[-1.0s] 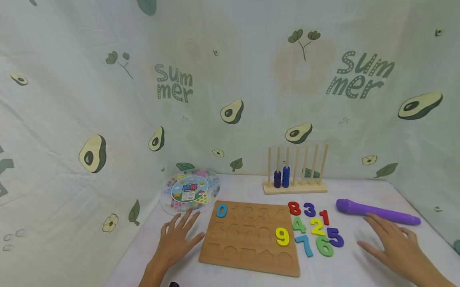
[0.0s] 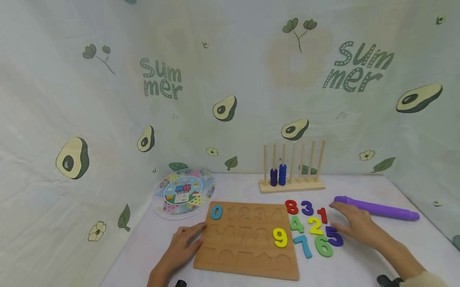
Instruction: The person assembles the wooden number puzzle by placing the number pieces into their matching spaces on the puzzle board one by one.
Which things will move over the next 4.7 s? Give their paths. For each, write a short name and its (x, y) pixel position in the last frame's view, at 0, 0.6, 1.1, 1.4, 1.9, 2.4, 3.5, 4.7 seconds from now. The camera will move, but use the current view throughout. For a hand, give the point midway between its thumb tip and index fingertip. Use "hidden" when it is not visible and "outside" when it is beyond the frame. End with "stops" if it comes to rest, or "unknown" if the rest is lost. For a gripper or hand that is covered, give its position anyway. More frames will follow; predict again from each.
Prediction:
red number 1 piece: (323, 215) (323, 215) (322, 216) (323, 216) (319, 214) (308, 211) (287, 210) (263, 210)
right hand: (335, 220) (329, 220) (326, 221) (327, 222) (322, 219) (311, 217) (290, 216) (266, 215)

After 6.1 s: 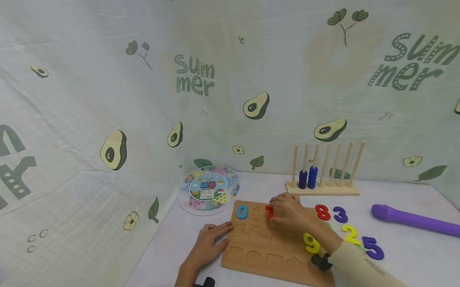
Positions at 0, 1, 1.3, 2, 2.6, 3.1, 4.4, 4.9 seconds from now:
red number 1 piece: (270, 212) (260, 213) stops
right hand: (272, 218) (261, 218) (259, 218) (262, 217) (285, 220) (301, 225) (342, 235) (350, 238)

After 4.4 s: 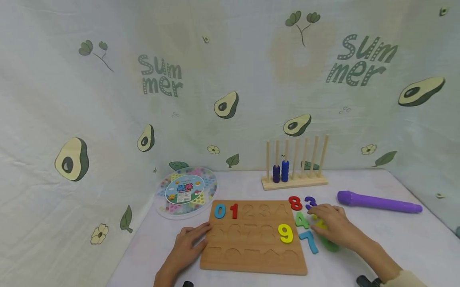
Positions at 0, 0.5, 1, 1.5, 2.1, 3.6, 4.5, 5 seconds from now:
yellow number 2 piece: (319, 222) (321, 222) (320, 220) (319, 218) (311, 215) (286, 211) (275, 211) (269, 212)
right hand: (313, 223) (319, 225) (320, 227) (319, 225) (311, 222) (286, 218) (275, 218) (267, 220)

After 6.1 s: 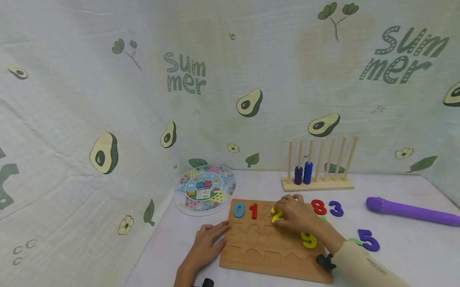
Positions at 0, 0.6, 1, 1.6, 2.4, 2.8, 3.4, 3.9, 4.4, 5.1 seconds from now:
yellow number 2 piece: (277, 214) (271, 213) stops
right hand: (276, 220) (270, 218) (268, 216) (271, 216) (299, 215) (308, 216) (320, 216) (330, 217) (333, 216) (336, 212)

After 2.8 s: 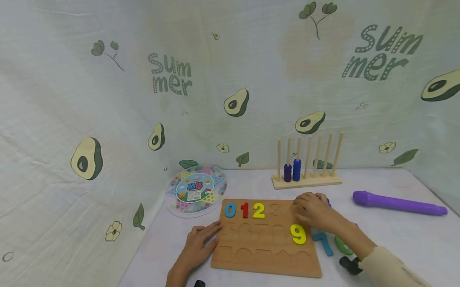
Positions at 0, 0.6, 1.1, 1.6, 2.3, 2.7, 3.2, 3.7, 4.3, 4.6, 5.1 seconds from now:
purple number 3 piece: (329, 203) (329, 203) (329, 203) (324, 206) (325, 204) (325, 203) (325, 205) (320, 204) (314, 205) (310, 205) (303, 206)
right hand: (297, 213) (309, 213) (318, 213) (321, 212) (325, 208) (327, 208) (327, 209) (322, 209) (315, 209) (312, 210) (305, 212)

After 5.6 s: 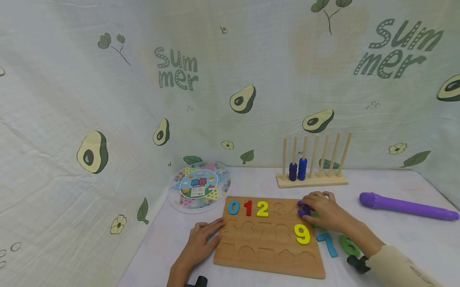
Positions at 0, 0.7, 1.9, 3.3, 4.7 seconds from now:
purple number 3 piece: (304, 209) (297, 211) (287, 211) (279, 209) (279, 209)
right hand: (305, 213) (297, 216) (288, 216) (279, 214) (308, 221)

